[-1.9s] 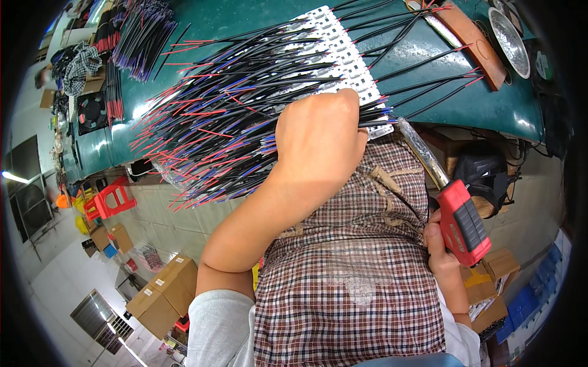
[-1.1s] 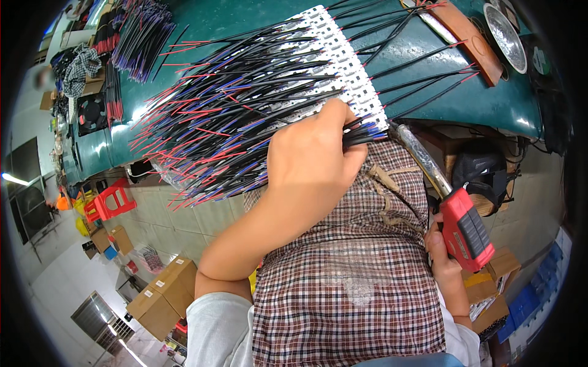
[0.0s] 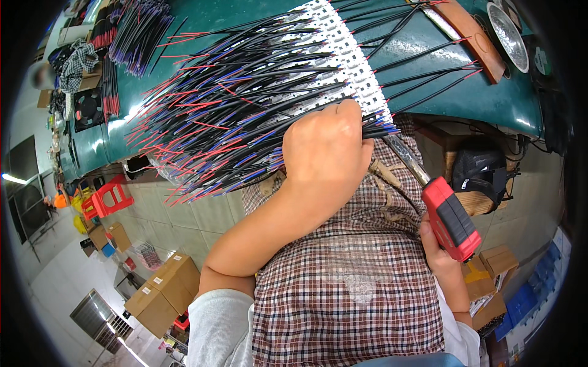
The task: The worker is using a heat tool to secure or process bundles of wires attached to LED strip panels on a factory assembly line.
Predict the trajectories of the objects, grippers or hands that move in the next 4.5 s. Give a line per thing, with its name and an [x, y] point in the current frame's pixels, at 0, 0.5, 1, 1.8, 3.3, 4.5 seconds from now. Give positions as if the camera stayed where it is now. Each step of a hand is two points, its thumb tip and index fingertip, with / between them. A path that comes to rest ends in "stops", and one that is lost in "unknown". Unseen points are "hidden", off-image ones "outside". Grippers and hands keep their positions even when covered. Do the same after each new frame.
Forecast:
red soldering gun: [443, 207] [448, 211] [446, 208] [445, 213] [490, 197] hidden
white LED panel with wires: [310, 73] [310, 73] [310, 73] [310, 73] [310, 73] outside
bundle of black wires with blue tips: [366, 128] [368, 124] [366, 123] [371, 131] [216, 77] hidden
left hand: [359, 137]/[348, 129] [361, 135]/[348, 128] [358, 133]/[348, 127] [360, 140]/[350, 132] [210, 43]/[202, 54] [106, 23]/outside
right hand: [420, 225]/[424, 215] [421, 228]/[426, 218] [420, 226]/[425, 217] [419, 230]/[425, 219] [462, 207]/[465, 198] [549, 185]/[566, 167]

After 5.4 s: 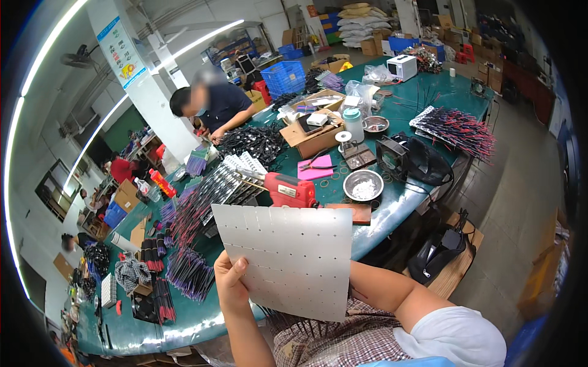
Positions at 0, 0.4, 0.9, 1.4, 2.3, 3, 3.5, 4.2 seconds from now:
red soldering gun: [287, 190] [348, 187] [437, 177] [402, 212] [433, 125] [408, 139] [223, 193] [187, 232]
white LED panel with wires: [287, 260] [283, 232] [280, 223] [300, 208] [442, 117] [430, 160] stops
thin silver solder wire: hidden hidden hidden hidden hidden hidden [315, 205] [301, 230]
left hand: [243, 259]/[246, 249] [240, 244]/[245, 233] [237, 241]/[238, 229] [257, 229]/[259, 218] [267, 265]/[268, 261] [378, 220]/[363, 179] [254, 229]/[246, 229] [217, 260]/[216, 262]
right hand: [297, 214]/[285, 211] [344, 206]/[324, 202] [398, 208]/[412, 183] [357, 247]/[379, 225] [447, 123]/[441, 115] [381, 154]/[380, 148] [419, 201]/[399, 210] [380, 119]/[396, 144]

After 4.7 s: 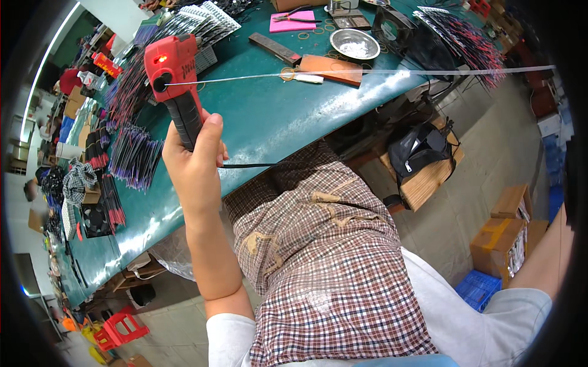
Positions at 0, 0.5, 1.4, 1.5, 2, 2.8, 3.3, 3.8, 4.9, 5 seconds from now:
red soldering gun: [173, 69] [225, 81] [431, 65] [430, 61] [429, 52] [411, 78] [389, 90] [420, 54] [344, 62] [349, 65]
white LED panel with wires: [175, 28] [175, 28] [166, 52] [163, 54] outside [259, 116] [259, 142] [265, 137] [253, 140] [253, 140]
left hand: [214, 115]/[210, 118] [240, 132]/[225, 131] [214, 38]/[200, 30] [204, 40]/[199, 37] outside [209, 131]/[212, 124] [298, 192]/[289, 151] [306, 171]/[292, 139] [148, 151]/[145, 149] [145, 151]/[142, 150]

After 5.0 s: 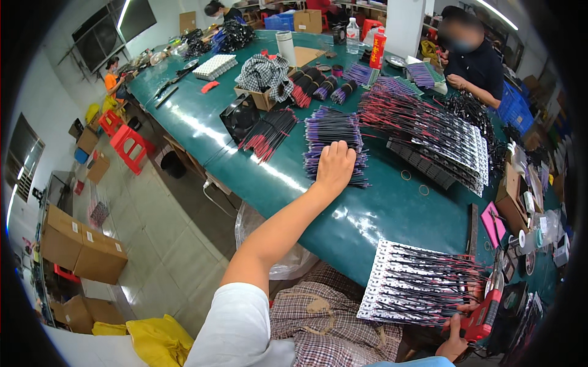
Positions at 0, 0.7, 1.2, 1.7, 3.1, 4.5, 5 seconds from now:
red soldering gun: [482, 315] [422, 323] [450, 336] [434, 327] [426, 312] [426, 309] [421, 309]
white LED panel with wires: [416, 284] [416, 284] [416, 284] [404, 284] stops
bundle of black wires with blue tips: [336, 158] [346, 199] [361, 190] [353, 296] [372, 240] [382, 244] [382, 238]
left hand: [348, 157]/[348, 154] [356, 190]/[357, 187] [370, 193]/[372, 193] [359, 294]/[364, 290] [373, 244]/[370, 236] stops
right hand: [457, 313]/[468, 307] [414, 324]/[430, 313] [421, 331]/[444, 315] [420, 322]/[443, 313] [395, 323]/[407, 311] [398, 318]/[403, 313] [396, 316]/[401, 315]

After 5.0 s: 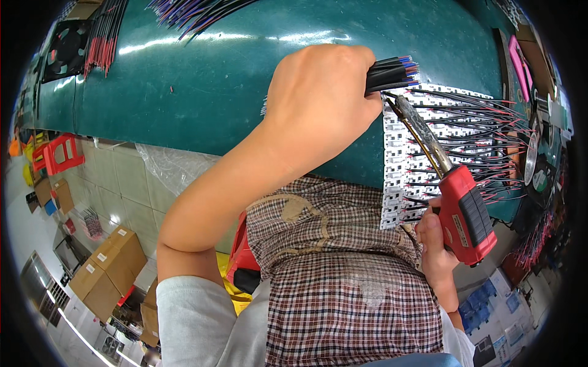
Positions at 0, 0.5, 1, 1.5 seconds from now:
red soldering gun: [461, 204] [472, 210] [475, 218] [466, 219]
bundle of black wires with blue tips: [375, 76] [386, 80] [368, 57] [371, 96]
left hand: [369, 88]/[354, 81] [371, 88]/[355, 81] [368, 70]/[355, 53] [370, 106]/[358, 94]
right hand: [426, 214]/[431, 207] [433, 219]/[438, 211] [437, 227]/[439, 218] [429, 229]/[436, 210]

